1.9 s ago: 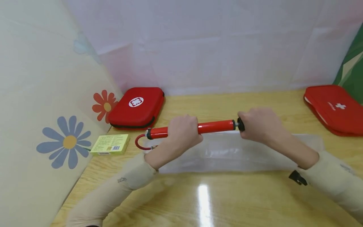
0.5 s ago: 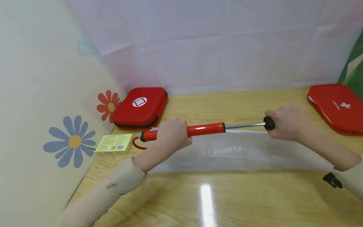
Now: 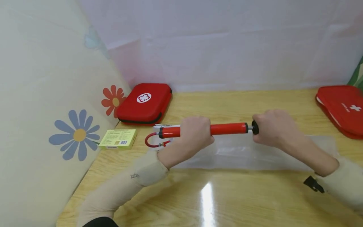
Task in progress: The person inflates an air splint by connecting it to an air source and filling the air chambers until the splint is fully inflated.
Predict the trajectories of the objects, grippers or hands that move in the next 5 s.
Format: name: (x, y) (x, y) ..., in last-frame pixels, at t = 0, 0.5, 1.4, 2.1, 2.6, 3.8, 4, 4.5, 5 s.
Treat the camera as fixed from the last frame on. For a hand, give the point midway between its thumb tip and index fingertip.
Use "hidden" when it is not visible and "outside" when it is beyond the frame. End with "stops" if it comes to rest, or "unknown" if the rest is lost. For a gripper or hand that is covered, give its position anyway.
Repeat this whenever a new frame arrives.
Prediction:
red hand air pump with black handle: (226, 129) (209, 127) (209, 125) (226, 133) (217, 135) (220, 136) (220, 135) (214, 135) (219, 135)
left hand: (195, 133) (179, 131) (179, 131) (196, 137) (185, 139) (191, 140) (191, 139) (184, 140) (191, 139)

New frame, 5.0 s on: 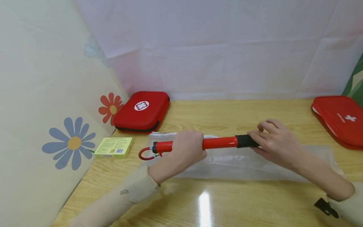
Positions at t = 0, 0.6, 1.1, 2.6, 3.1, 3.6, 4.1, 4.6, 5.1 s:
right hand: (237, 138) (259, 132) (234, 137) (258, 144) (247, 143) (265, 143) (246, 151) (270, 147) (249, 149)

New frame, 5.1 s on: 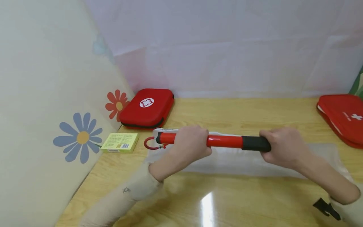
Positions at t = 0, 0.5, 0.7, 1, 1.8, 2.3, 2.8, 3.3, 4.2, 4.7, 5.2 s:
red hand air pump with black handle: (222, 141) (222, 143) (226, 143) (226, 137) (225, 143) (214, 138) (225, 137) (211, 137) (226, 145) (227, 145) (214, 135)
left hand: (191, 145) (190, 147) (195, 148) (191, 143) (195, 147) (184, 144) (194, 144) (182, 143) (200, 148) (195, 149) (184, 142)
right hand: (252, 145) (264, 143) (256, 143) (260, 135) (251, 141) (280, 135) (252, 136) (271, 136) (247, 147) (250, 146) unknown

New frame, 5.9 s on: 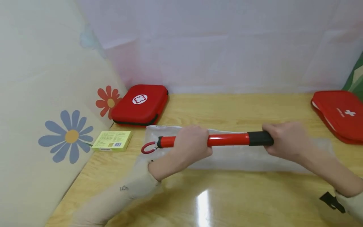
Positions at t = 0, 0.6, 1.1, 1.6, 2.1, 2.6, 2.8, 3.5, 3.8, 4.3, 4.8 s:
red hand air pump with black handle: (226, 139) (224, 139) (210, 137) (222, 145) (208, 145) (215, 145) (220, 145) (209, 141) (219, 140) (212, 137) (212, 137)
left hand: (190, 144) (194, 145) (179, 143) (192, 149) (176, 150) (184, 149) (188, 150) (178, 145) (187, 146) (180, 141) (181, 141)
right hand: (258, 139) (251, 140) (275, 136) (248, 147) (275, 142) (258, 145) (248, 146) (271, 136) (252, 140) (266, 134) (256, 134)

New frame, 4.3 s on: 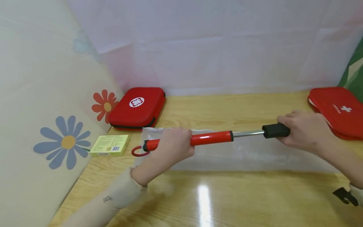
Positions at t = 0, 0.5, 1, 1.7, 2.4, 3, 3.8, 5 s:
red hand air pump with black handle: (210, 138) (210, 138) (217, 140) (219, 137) (218, 135) (204, 133) (204, 130) (204, 134)
left hand: (178, 144) (179, 144) (186, 145) (184, 142) (187, 141) (174, 138) unknown
right hand: (264, 134) (253, 134) (243, 139) (250, 133) (243, 135) (259, 130) (263, 127) (259, 130)

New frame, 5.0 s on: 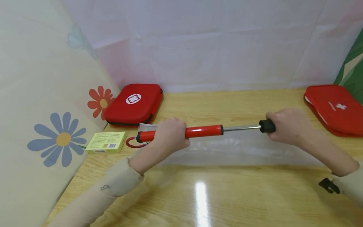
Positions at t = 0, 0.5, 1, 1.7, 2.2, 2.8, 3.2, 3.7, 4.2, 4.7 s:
red hand air pump with black handle: (201, 131) (210, 130) (215, 132) (209, 133) (213, 134) (205, 135) (209, 136) (215, 136) (214, 136) (206, 136)
left hand: (172, 136) (181, 135) (183, 136) (179, 138) (179, 139) (174, 139) (178, 141) (186, 141) (184, 140) (175, 141)
right hand: (256, 128) (240, 130) (240, 130) (243, 130) (232, 135) (250, 132) (237, 135) (229, 136) (229, 136) (240, 135)

